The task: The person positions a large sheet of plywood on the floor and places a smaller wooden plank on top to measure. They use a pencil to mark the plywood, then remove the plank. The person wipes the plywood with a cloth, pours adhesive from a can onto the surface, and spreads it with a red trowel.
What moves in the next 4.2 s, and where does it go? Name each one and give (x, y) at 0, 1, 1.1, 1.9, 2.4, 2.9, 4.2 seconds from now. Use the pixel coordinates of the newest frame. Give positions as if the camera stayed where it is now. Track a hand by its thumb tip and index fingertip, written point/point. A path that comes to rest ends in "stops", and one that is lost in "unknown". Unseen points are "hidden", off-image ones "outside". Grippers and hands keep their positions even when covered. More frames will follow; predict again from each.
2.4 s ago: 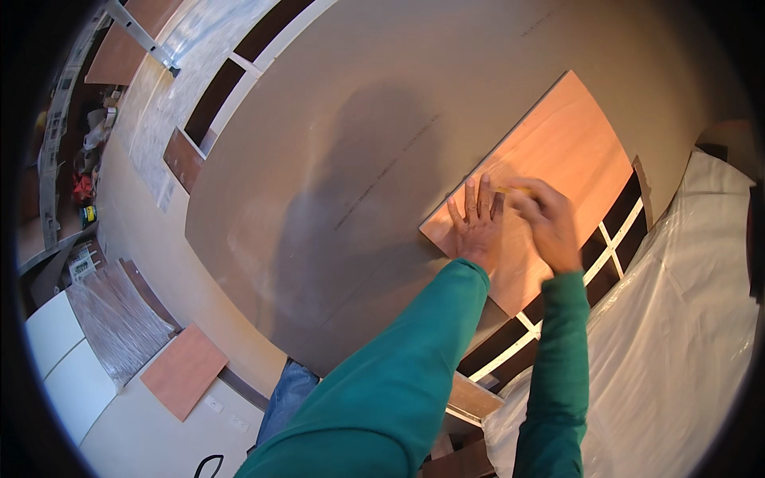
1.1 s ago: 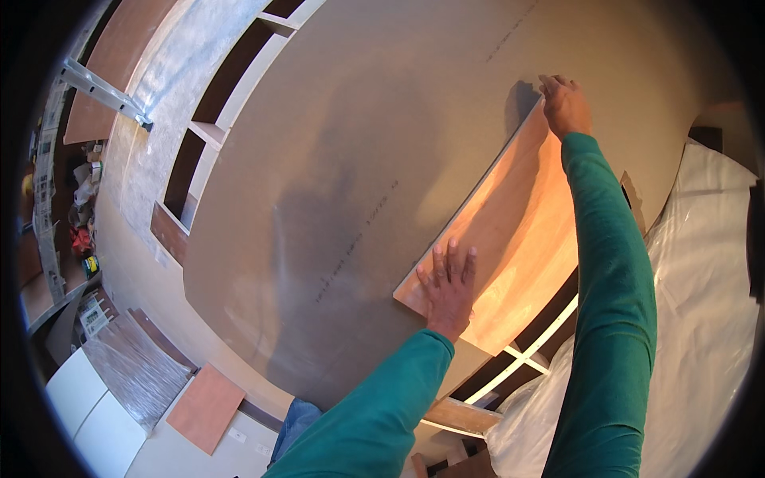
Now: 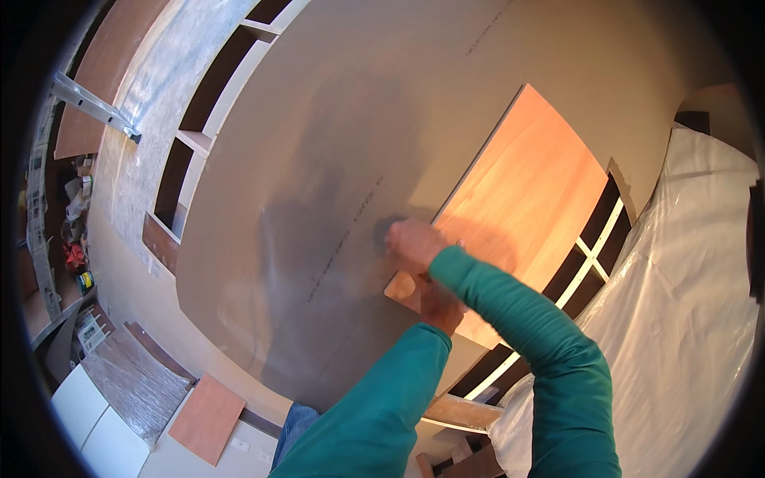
small rectangular plywood board: (516, 209) (516, 209) (516, 209) (516, 209) (516, 209) (516, 209) (502, 220)
pencil: hidden hidden (472, 95) (547, 89) (601, 155) hidden hidden
left hand: (473, 290)/(461, 249) (463, 308)/(459, 244) (460, 306)/(454, 243) (456, 307)/(451, 244) (451, 305)/(447, 242) (447, 302)/(446, 239) (417, 289)/(389, 267)
right hand: (396, 249)/(401, 249) (502, 96)/(504, 99) (492, 90)/(493, 94) (543, 86)/(545, 90) (599, 151)/(600, 155) (542, 309)/(533, 319) (516, 305)/(522, 313)

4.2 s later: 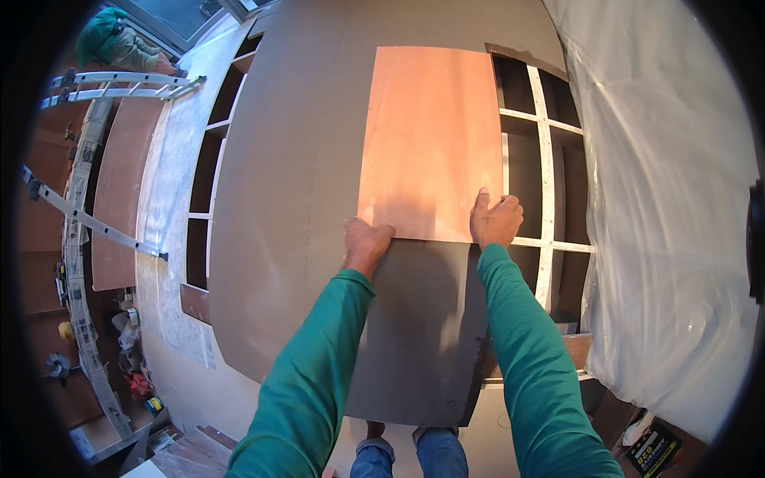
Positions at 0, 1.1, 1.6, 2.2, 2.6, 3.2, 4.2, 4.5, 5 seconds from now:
small rectangular plywood board: (432, 141) outside outside outside outside outside outside outside outside
left hand: (390, 228)/(363, 226) outside outside outside outside outside outside outside outside
right hand: (489, 191)/(509, 201) outside outside outside outside outside outside outside outside

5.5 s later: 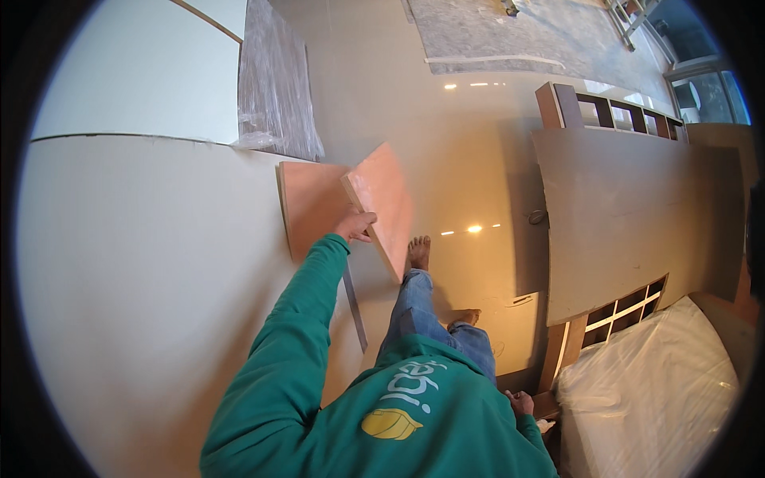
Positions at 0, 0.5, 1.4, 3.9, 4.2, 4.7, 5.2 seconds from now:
small rectangular plywood board: (382, 206) (333, 213) (324, 209) hidden (316, 205) stops
round white cloth: (544, 425) (544, 425) (544, 425) (546, 426) (530, 436) (556, 421) (654, 289)
left hand: (375, 218)/(372, 217) (322, 220)/(320, 219) (292, 207)/(287, 204) (601, 347)/(604, 345) (586, 346)/(585, 341) (561, 320)/(561, 312) (506, 366)/(500, 361)
right hand: (506, 395)/(515, 399) (525, 379)/(525, 383) (542, 363)/(539, 353) (541, 416)/(534, 426) (527, 436)/(521, 437) (555, 424)/(552, 419) (646, 298)/(653, 290)

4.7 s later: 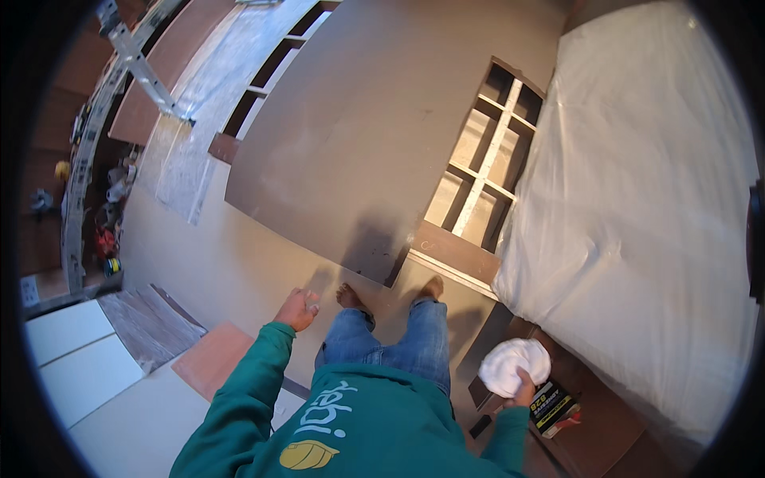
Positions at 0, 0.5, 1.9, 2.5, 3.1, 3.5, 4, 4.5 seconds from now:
round white cloth: (514, 366) (465, 104) (331, 268) (376, 434) (428, 167) (514, 79) (403, 92) (535, 46)
left hand: (315, 307)/(313, 299) (332, 380)/(329, 378) (320, 389)/(319, 387) (305, 389)/(308, 386) (324, 213)/(314, 208) (400, 133)/(385, 120) (399, 137)/(383, 123) unknown
right hand: (521, 367)/(524, 358) (478, 120)/(469, 104) (375, 270)/(361, 264) (373, 412)/(361, 411) (453, 172)/(446, 164) (521, 108)/(514, 85) (410, 114)/(397, 108) (530, 50)/(528, 43)

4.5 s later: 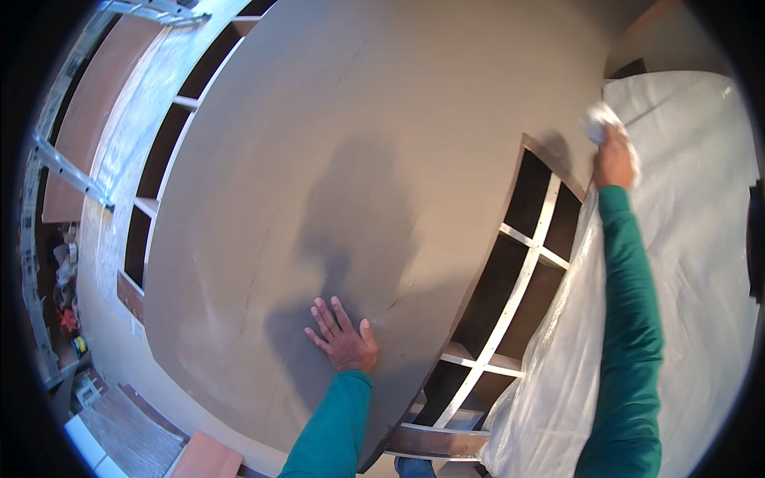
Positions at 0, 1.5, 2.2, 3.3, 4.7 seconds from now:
round white cloth: (607, 131) (477, 455) outside outside outside
right hand: (599, 142)/(598, 126) (487, 473)/(488, 466) outside outside outside

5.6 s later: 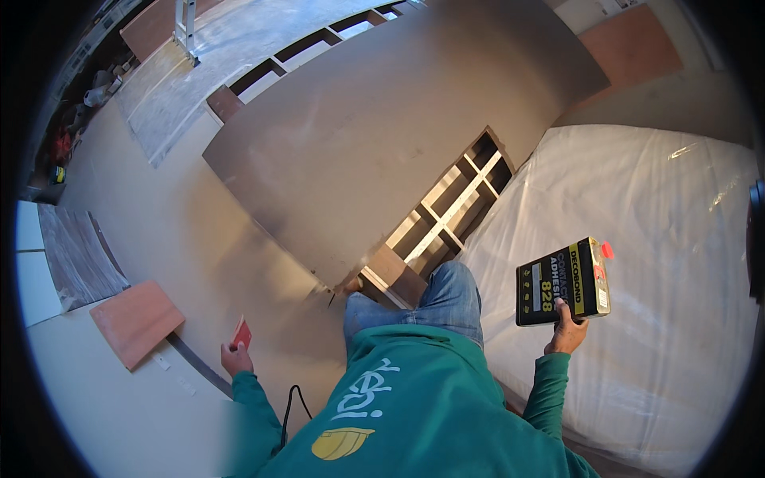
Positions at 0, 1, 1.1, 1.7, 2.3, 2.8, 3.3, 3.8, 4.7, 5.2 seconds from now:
black and yellow adhesive can: (562, 283) (579, 271) (577, 265) (549, 227) (548, 189) (514, 223) (499, 272) (482, 263) (507, 169) (530, 120)
red plastic spreader: (241, 333) (282, 362) (273, 364) (294, 321) (406, 286) (497, 192) (446, 247) (412, 239) (341, 379) (343, 363)
red can cap: (606, 250) (629, 225) (625, 220) (566, 185) (545, 163) (507, 209) (505, 231) (500, 265) hidden hidden
left hand: (238, 344)/(233, 347) (280, 368)/(280, 373) (272, 369)/(271, 375) (299, 333)/(297, 337) (407, 292)/(391, 287) (497, 212)/(489, 197) (444, 285)/(437, 264) (417, 258)/(405, 251) (340, 371)/(336, 372) (340, 355)/(340, 360)
right hand: (562, 302)/(574, 300) (581, 289)/(589, 289) (580, 287)/(587, 285) (554, 235)/(563, 230) (544, 204)/(561, 198) (510, 245)/(523, 220) (471, 279)/(478, 247) (472, 272)/(477, 238) (513, 183)/(527, 164) (536, 130)/(550, 112)

